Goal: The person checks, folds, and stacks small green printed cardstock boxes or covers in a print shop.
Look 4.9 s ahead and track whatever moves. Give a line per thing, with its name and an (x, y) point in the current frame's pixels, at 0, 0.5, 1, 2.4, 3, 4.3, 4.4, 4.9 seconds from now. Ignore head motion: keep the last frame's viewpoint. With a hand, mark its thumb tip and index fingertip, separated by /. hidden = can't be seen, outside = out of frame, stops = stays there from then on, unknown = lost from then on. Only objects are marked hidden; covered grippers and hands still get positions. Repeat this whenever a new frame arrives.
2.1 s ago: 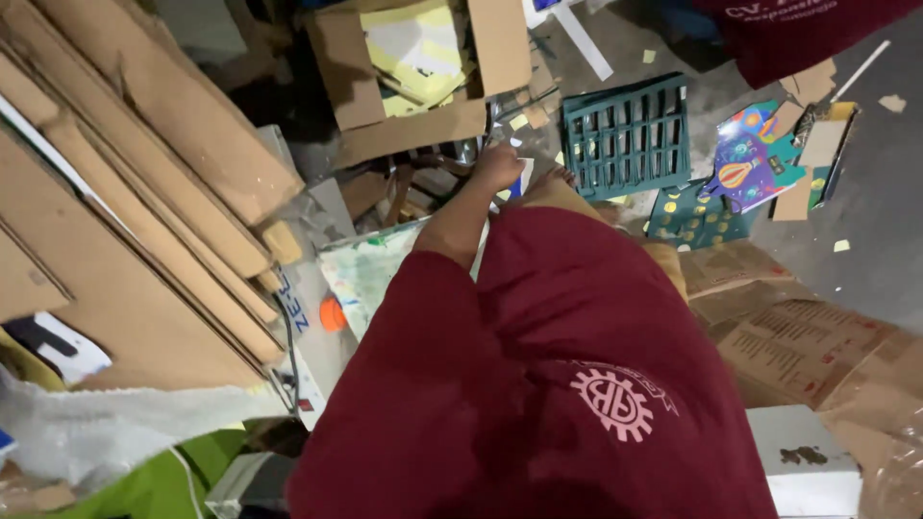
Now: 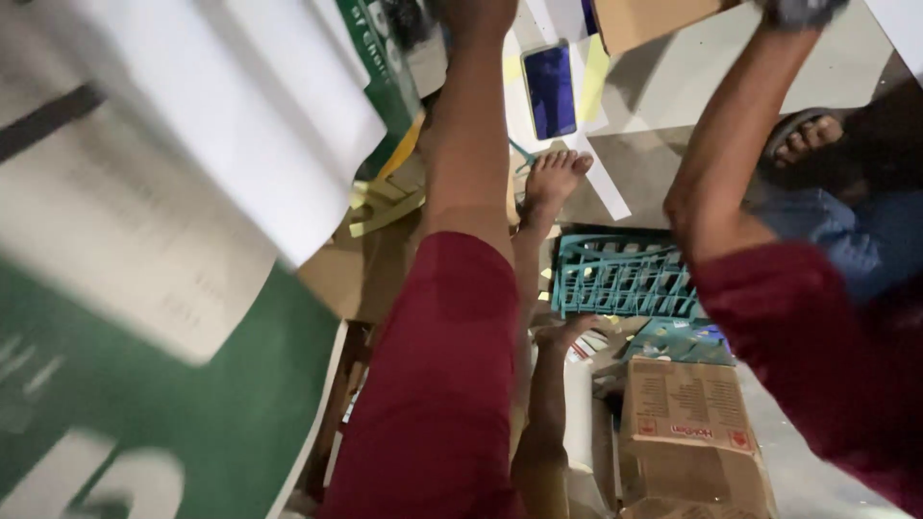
green card stack with QR code: hidden hidden (622, 229) outside outside outside outside outside

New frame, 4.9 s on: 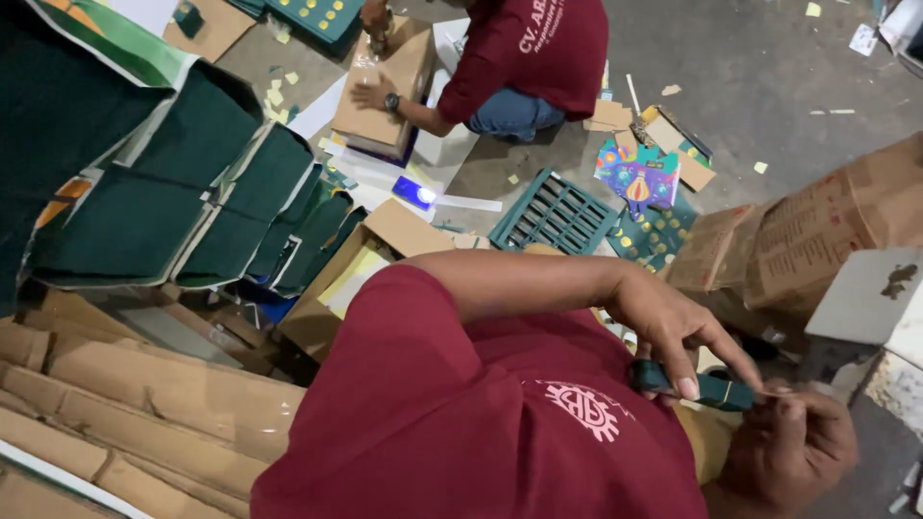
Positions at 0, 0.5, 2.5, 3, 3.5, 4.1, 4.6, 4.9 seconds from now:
green card stack with QR code: (695, 385) (693, 368) (770, 383) (766, 380) (839, 448) (858, 437) (824, 422) (807, 412)
left hand: (686, 396)/(755, 395) (687, 374)/(733, 372) (757, 392)/(778, 385) (765, 394)/(777, 380) (787, 438)/(810, 431) (825, 434)/(840, 435) (800, 433)/(817, 422) (799, 429)/(814, 419)
right hand: (789, 401)/(775, 407) (817, 445)/(819, 446) unknown

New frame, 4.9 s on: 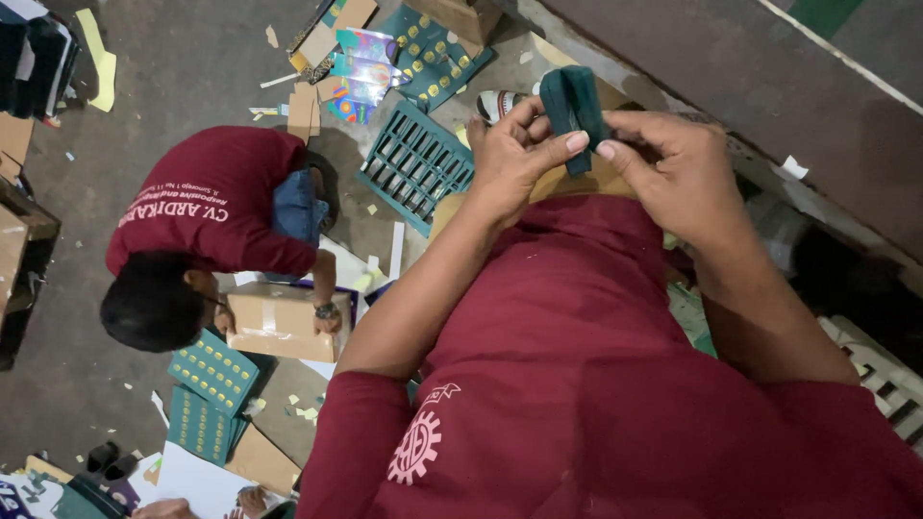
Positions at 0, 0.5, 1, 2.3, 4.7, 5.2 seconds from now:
green card stack with QR code: (562, 121) (569, 119) (575, 121) (556, 98) (447, 157) (438, 167)
green card with gold emblem: (586, 104) (707, 66) (718, 58) (627, 118) hidden hidden
left hand: (578, 143)/(575, 104) (585, 137)/(578, 106) (595, 134)/(593, 89) (609, 123)/(600, 66) (476, 152)/(448, 109) (462, 158)/(442, 121)
right hand: (600, 154)/(601, 122) (762, 80)/(760, 50) (740, 85)/(726, 71) (635, 169)/(655, 104) unknown

